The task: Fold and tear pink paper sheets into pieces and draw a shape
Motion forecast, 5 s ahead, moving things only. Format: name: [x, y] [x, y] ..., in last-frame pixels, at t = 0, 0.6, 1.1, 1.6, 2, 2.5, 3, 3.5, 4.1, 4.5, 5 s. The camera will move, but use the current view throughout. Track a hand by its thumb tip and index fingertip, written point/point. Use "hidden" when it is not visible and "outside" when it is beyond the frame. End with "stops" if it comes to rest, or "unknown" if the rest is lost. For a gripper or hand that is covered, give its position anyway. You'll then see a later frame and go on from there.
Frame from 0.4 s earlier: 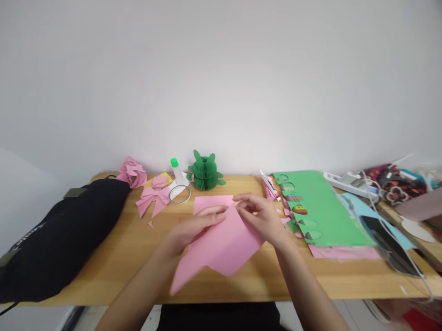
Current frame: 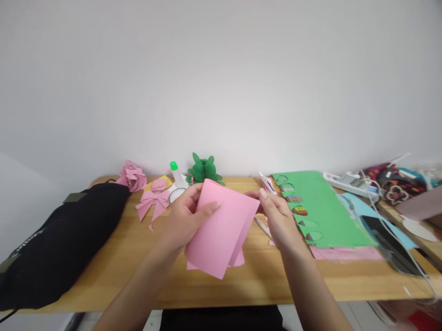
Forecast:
pink paper sheet: [221, 227] [224, 239] [224, 242] [223, 245] [222, 245] [220, 243] [222, 234] [226, 240] [235, 240] [236, 247] [239, 243]
left hand: [220, 202]/[214, 189] [217, 210]/[210, 190] [209, 215]/[195, 198] [207, 219]/[189, 206] [206, 220]/[184, 202] [203, 220]/[181, 203] [209, 214]/[195, 202] [221, 216]/[210, 196] [208, 206]/[205, 206] [214, 211]/[205, 209] [218, 222]/[215, 219]
right hand: [259, 188]/[241, 201] [250, 201]/[251, 213] [252, 204]/[248, 209] [259, 208]/[249, 212] [260, 210]/[250, 208] [258, 210]/[251, 207] [255, 204]/[249, 214] [254, 200]/[252, 215] [261, 203]/[257, 211] [266, 211]/[261, 219] [276, 216]/[273, 219]

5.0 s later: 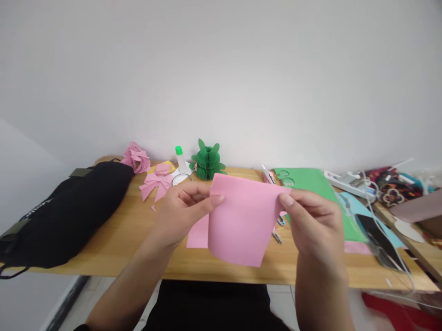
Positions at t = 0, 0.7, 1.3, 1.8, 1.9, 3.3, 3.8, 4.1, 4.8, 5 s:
pink paper sheet: [243, 219] [227, 250] [244, 264] [244, 264] [244, 264] [233, 263] [234, 262] [234, 264] [233, 197] [236, 197]
left hand: [224, 198]/[221, 197] [226, 212]/[223, 212] [242, 256]/[247, 254] [239, 262]/[244, 248] [240, 262]/[245, 248] [213, 257]/[218, 244] [210, 252]/[210, 249] [223, 239]/[224, 240] [222, 192]/[221, 200] [234, 193]/[233, 201]
right hand: [280, 197]/[277, 200] [264, 245]/[263, 255] [256, 286]/[249, 291] [260, 286]/[253, 300] [263, 281]/[259, 293] [254, 256]/[256, 244] [245, 247]/[236, 237] [242, 243]/[239, 245] [274, 198]/[271, 203] [241, 196]/[239, 197]

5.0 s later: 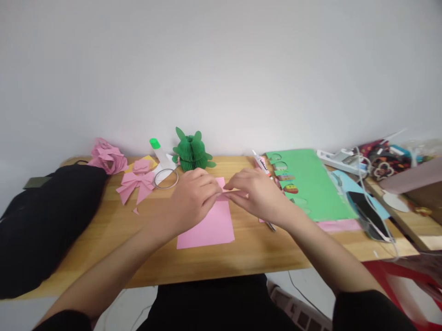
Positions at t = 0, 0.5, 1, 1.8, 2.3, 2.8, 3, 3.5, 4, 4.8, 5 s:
pink paper sheet: [223, 193] [223, 203] [217, 187] [214, 210] [227, 212] [229, 212] [230, 214] [231, 215] stops
left hand: [219, 191]/[220, 198] [198, 190]/[198, 192] [204, 187]/[204, 194] [208, 202]/[214, 195] [203, 206]/[208, 206] [210, 201]/[215, 192] stops
right hand: [229, 192]/[227, 192] [244, 188]/[254, 203] [235, 192]/[236, 203] [218, 200]/[232, 213] [238, 203]/[246, 209] [242, 203]/[250, 214] [245, 204]/[251, 214] [246, 207]/[251, 218] [246, 206]/[252, 218] [247, 213]/[256, 223] [246, 214]/[257, 224]

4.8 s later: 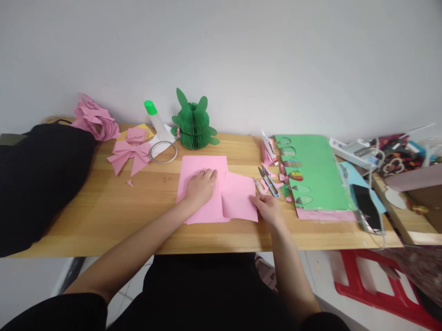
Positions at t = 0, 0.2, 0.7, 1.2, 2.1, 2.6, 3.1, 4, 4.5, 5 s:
pink paper sheet: [233, 197] [234, 197] [240, 199] [248, 203] [237, 228] [204, 197] stops
pink paper half sheet: hidden hidden hidden [207, 201] [197, 199] [190, 203] [182, 208] [182, 211] stops
white pen: [259, 187] [259, 187] [259, 187] [259, 187] [259, 187] [259, 187] [254, 206] [262, 185] [272, 194] [272, 194]
wavy pink paper scrap: [263, 186] [263, 186] [263, 186] [263, 186] [263, 186] [263, 186] [263, 186] [263, 186] [250, 167] [246, 164]
left hand: [210, 180]/[215, 172] [209, 180]/[215, 172] [210, 181]/[215, 172] [210, 180]/[216, 172] [179, 186]/[182, 180] [179, 183]/[184, 174] [205, 191]/[202, 169] [205, 200]/[203, 171] stops
right hand: [248, 195]/[256, 206] [247, 196]/[257, 207] [250, 202]/[258, 212] [256, 212]/[266, 221] [249, 230]/[247, 235] [218, 200]/[223, 207] [263, 211]/[253, 205] [246, 200]/[251, 199] [249, 161]/[251, 160] [212, 192]/[203, 171]

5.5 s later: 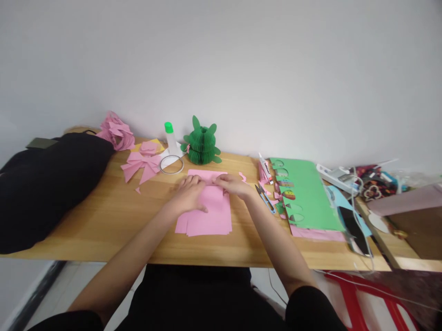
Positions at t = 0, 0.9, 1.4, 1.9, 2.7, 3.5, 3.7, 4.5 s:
pink paper sheet: [209, 210] [226, 201] [224, 204] [220, 216] [234, 205] [224, 195] [221, 197] [223, 211]
pink paper half sheet: [182, 222] [220, 203] [220, 206] [202, 210] [224, 203] [199, 190] [210, 211] [190, 191]
left hand: [206, 210]/[207, 188] [215, 206]/[216, 194] [216, 205]/[219, 206] unknown
right hand: [208, 180]/[215, 187] [225, 209]/[225, 204] [227, 205]/[225, 202] [235, 217]/[230, 212] [247, 190]/[245, 199] [247, 187]/[249, 193] [252, 185]/[252, 195] [243, 194]/[242, 205]

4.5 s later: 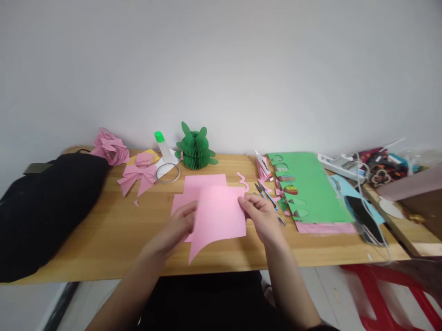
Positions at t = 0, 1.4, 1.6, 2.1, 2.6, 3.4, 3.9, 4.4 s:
pink paper sheet: [220, 216] [234, 240] [235, 239] [233, 234] [227, 214] [235, 217] [235, 218] [229, 198]
left hand: [207, 208]/[211, 208] [229, 230]/[232, 223] [232, 231]/[234, 224] [231, 221]/[233, 220] [220, 201]/[225, 206] [210, 175]/[214, 180] [212, 175]/[214, 183] [229, 189]/[230, 190]
right hand: [238, 197]/[239, 208] [257, 210]/[253, 218] [258, 210]/[254, 218] [253, 202]/[251, 213] [245, 183]/[243, 196] [253, 183]/[250, 195] [255, 184]/[250, 193] [252, 179]/[247, 187]

